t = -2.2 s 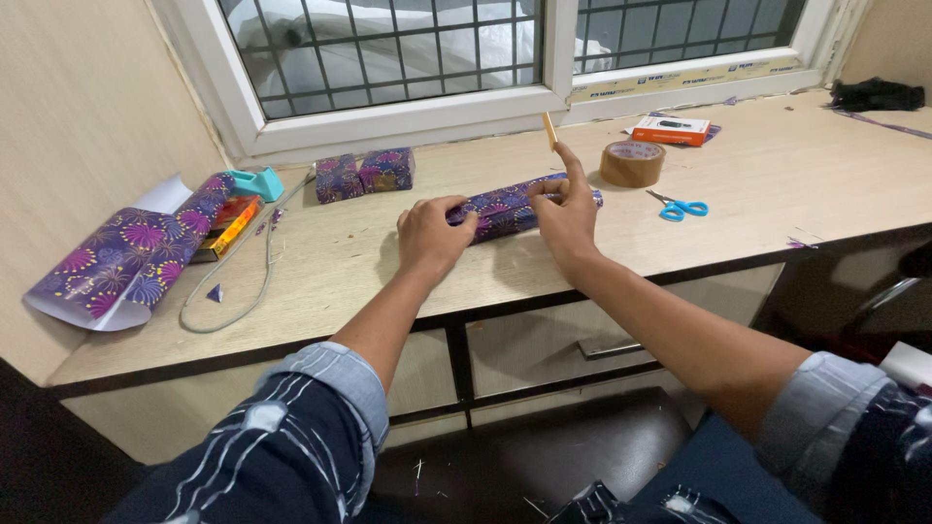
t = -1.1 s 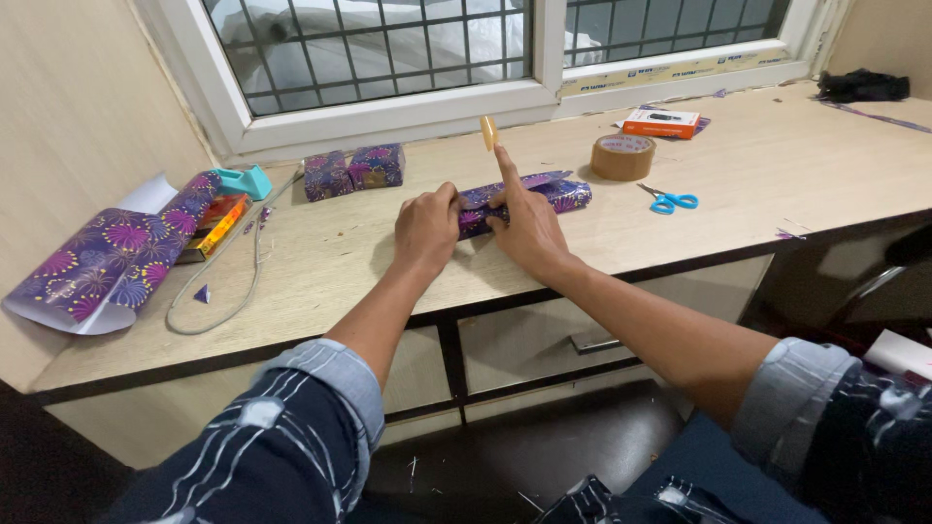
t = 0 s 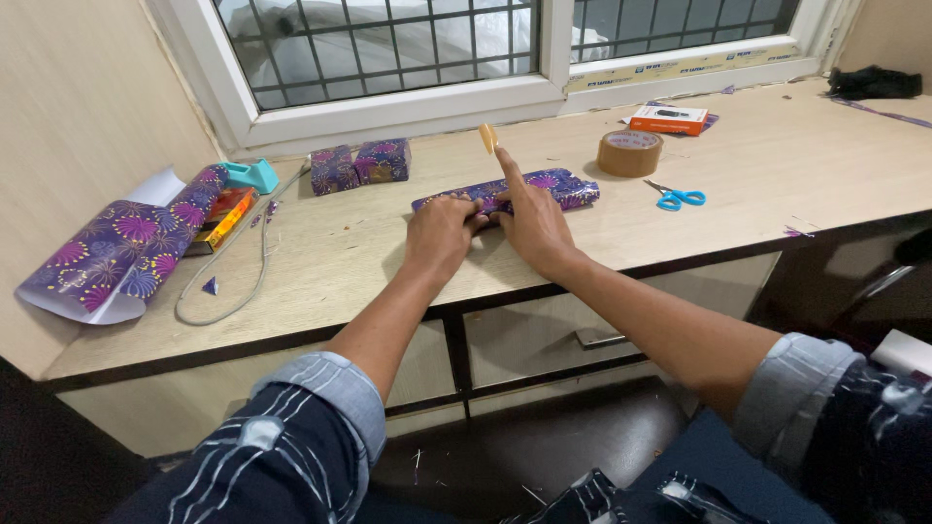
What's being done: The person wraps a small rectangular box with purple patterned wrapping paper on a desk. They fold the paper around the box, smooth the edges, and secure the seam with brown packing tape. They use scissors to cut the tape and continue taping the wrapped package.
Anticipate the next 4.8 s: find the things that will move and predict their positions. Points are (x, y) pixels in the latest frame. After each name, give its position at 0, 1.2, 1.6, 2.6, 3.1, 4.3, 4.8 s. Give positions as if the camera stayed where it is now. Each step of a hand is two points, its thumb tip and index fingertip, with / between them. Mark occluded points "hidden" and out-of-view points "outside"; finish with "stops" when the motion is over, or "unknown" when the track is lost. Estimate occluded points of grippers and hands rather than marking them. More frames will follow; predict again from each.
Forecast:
box in purple patterned wrapping paper: (502, 199) (498, 199) (498, 203) (501, 202) (501, 200) (535, 135) (509, 174)
strip of brown packing tape: (488, 138) (493, 150) (492, 142) (492, 148) (494, 139) hidden (600, 128)
left hand: (485, 217)/(482, 214) (480, 211)/(482, 209) (483, 214)/(486, 213) (501, 226)/(486, 215) (494, 220)/(483, 215) (504, 187)/(490, 168) (490, 205)/(483, 176)
right hand: (501, 217)/(504, 147) (507, 213)/(505, 154) (507, 215)/(508, 147) (516, 222)/(507, 150) (513, 210)/(514, 140) (537, 172)/(567, 126) (567, 186)/(603, 142)

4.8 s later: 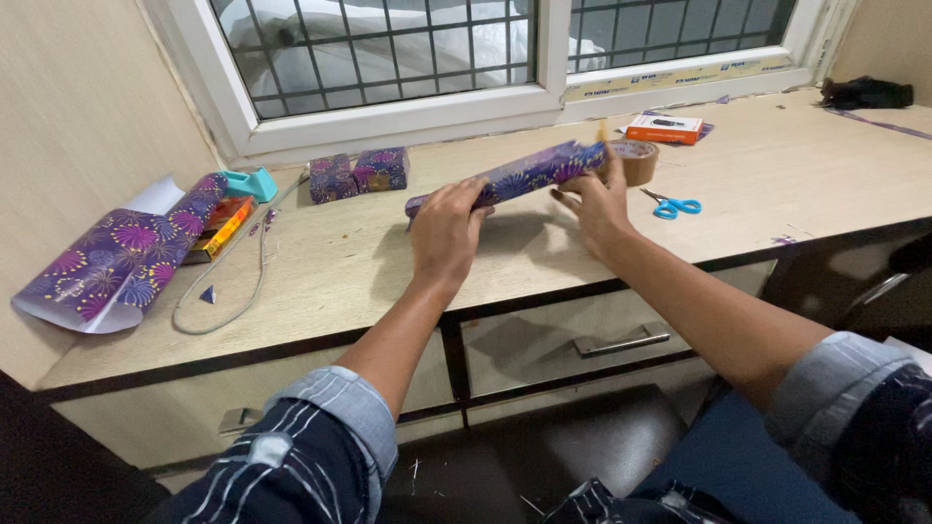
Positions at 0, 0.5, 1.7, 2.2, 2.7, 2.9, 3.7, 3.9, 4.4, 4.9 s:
box in purple patterned wrapping paper: (510, 179) (493, 209) (496, 206) (496, 203) (496, 202) (496, 201) (497, 208) (498, 208) (494, 211) (494, 215)
strip of brown packing tape: (601, 134) (587, 114) (503, 140) (493, 144) (463, 140) (461, 136) (477, 124) (486, 127) (486, 126) (478, 136)
left hand: (491, 210)/(484, 181) (505, 223)/(485, 205) (492, 209)/(473, 201) (490, 211)/(470, 191) (477, 205)/(470, 187) (478, 207)/(473, 193) (509, 207)/(474, 197) (506, 210)/(474, 201) (508, 213)/(478, 207) (512, 217)/(483, 221)
right hand: (568, 191)/(604, 148) (566, 187)/(595, 127) (515, 204)/(520, 146) (507, 217)/(510, 150) (504, 233)/(483, 141) (504, 230)/(478, 137) (516, 231)/(494, 125) (521, 235)/(500, 128) (520, 232)/(501, 129) (525, 228)/(496, 138)

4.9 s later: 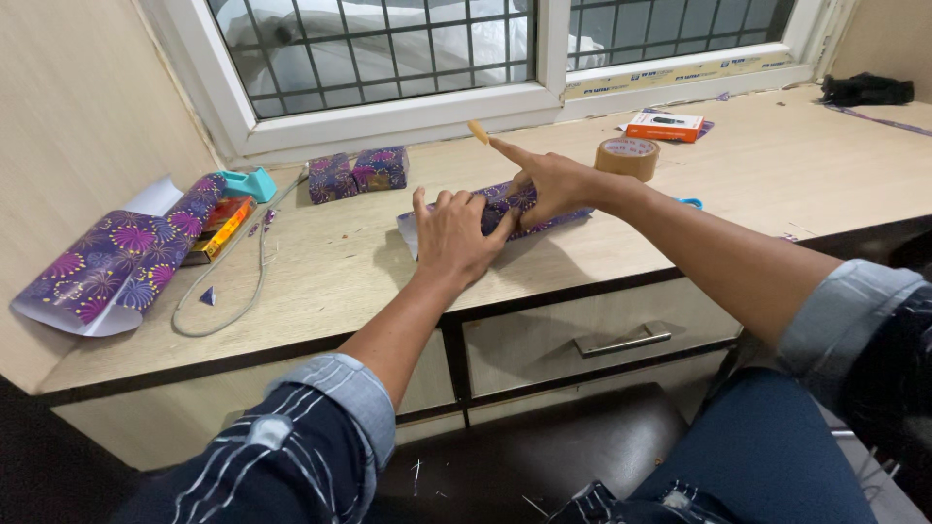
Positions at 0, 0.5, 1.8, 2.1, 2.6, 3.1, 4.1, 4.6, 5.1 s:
strip of brown packing tape: (479, 132) (488, 134) (533, 156) (530, 141) (494, 102) (481, 109) (577, 139) (558, 144) (558, 145)
left hand: (513, 214)/(484, 218) (476, 196)/(476, 202) (506, 231)/(493, 214) (499, 235)/(489, 221) (488, 202)/(481, 201) (499, 227)/(479, 210) (473, 203)/(454, 197) (470, 207)/(454, 202) (441, 230)/(437, 222)
right hand: (527, 225)/(497, 134) (532, 235)/(506, 139) (571, 247)/(554, 161) (562, 219)/(553, 141) (539, 189)/(515, 103) (529, 189)/(499, 111) (558, 211)/(584, 145) (550, 214)/(565, 152) (548, 214)/(566, 153)

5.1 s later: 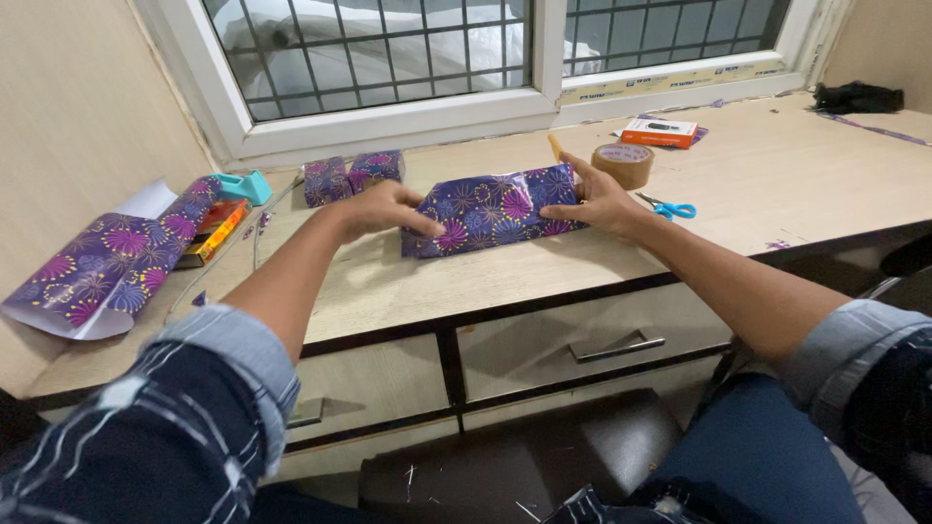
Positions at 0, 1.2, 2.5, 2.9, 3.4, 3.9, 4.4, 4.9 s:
strip of brown packing tape: (555, 146) (562, 150) (601, 124) (501, 145) (547, 136) (550, 139) (550, 141) (537, 146)
left hand: (439, 230)/(435, 221) (505, 211)/(485, 196) (493, 201)/(491, 187) (488, 198)/(488, 187) (486, 197)/(488, 188) (481, 199)/(488, 188) (483, 200)/(484, 198) (473, 212)/(476, 210)
right hand: (545, 214)/(563, 154) (544, 214)/(569, 160) (578, 187)/(603, 134) (512, 217)/(513, 151) (526, 203)/(557, 143) (527, 206)/(559, 149) (527, 208)/(558, 150) (527, 206)/(547, 154)

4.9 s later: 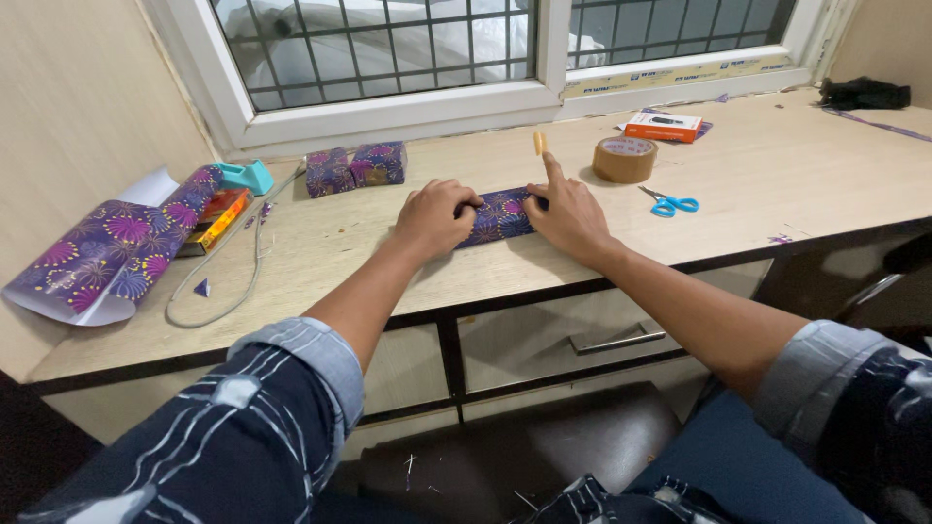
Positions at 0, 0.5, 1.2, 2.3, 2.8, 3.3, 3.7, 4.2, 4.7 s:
strip of brown packing tape: (539, 143) (524, 139) (533, 137) (546, 154) (535, 185) (521, 190) (514, 195) (511, 197) (509, 205)
left hand: (474, 208)/(477, 206) (489, 211)/(477, 211) (489, 208)/(479, 211) (496, 217)/(502, 208) (506, 229)/(509, 212) (504, 222)/(503, 209) (503, 221)/(499, 213) (504, 222)/(493, 184) (503, 222)/(501, 196)
right hand: (528, 203)/(549, 151) (527, 200)/(541, 147) (536, 200)/(542, 144) (522, 235)/(559, 168) (538, 212)/(542, 193) (539, 190)/(546, 202) (528, 195)/(530, 205) (528, 193)/(529, 206) (524, 194)/(521, 208)

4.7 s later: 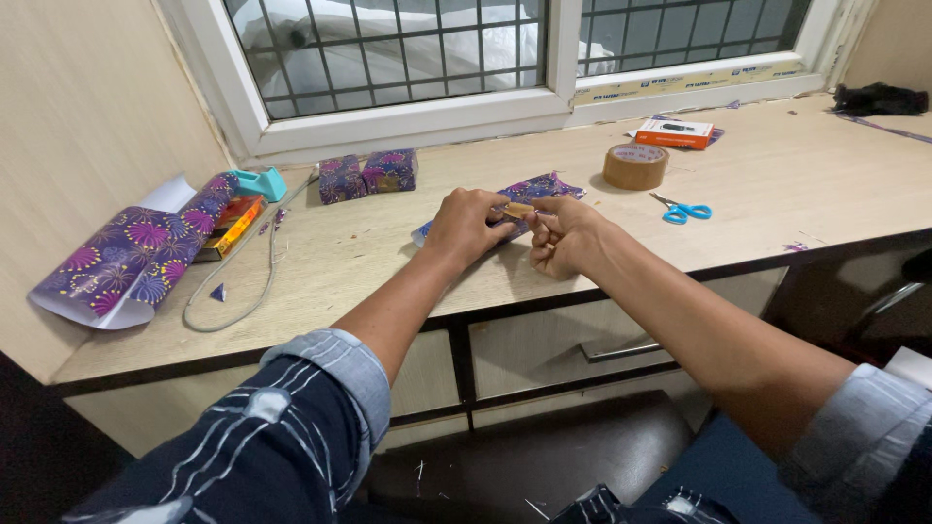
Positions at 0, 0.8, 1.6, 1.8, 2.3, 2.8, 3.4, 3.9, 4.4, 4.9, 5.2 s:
strip of brown packing tape: (518, 211) (520, 212) (519, 212) (516, 213) (518, 213) (520, 214) (510, 216) (504, 217) stops
left hand: (513, 228)/(511, 202) (514, 228)/(520, 211) (511, 230)/(519, 217) (511, 228)/(518, 213) (514, 230)/(515, 216) (507, 229)/(508, 215) (491, 234)/(502, 213) (486, 242)/(505, 227) (483, 243)/(502, 228) (482, 243)/(500, 230) (482, 240)/(496, 234)
right hand: (534, 200)/(531, 214) (534, 201)/(536, 218) (523, 203)/(537, 197) (517, 208)/(529, 205) (531, 201)/(526, 189) (553, 208)/(530, 184) (522, 225)/(514, 211) (527, 226)/(516, 221) (533, 225)/(525, 224) (518, 225)/(515, 211) (523, 224)/(514, 208)

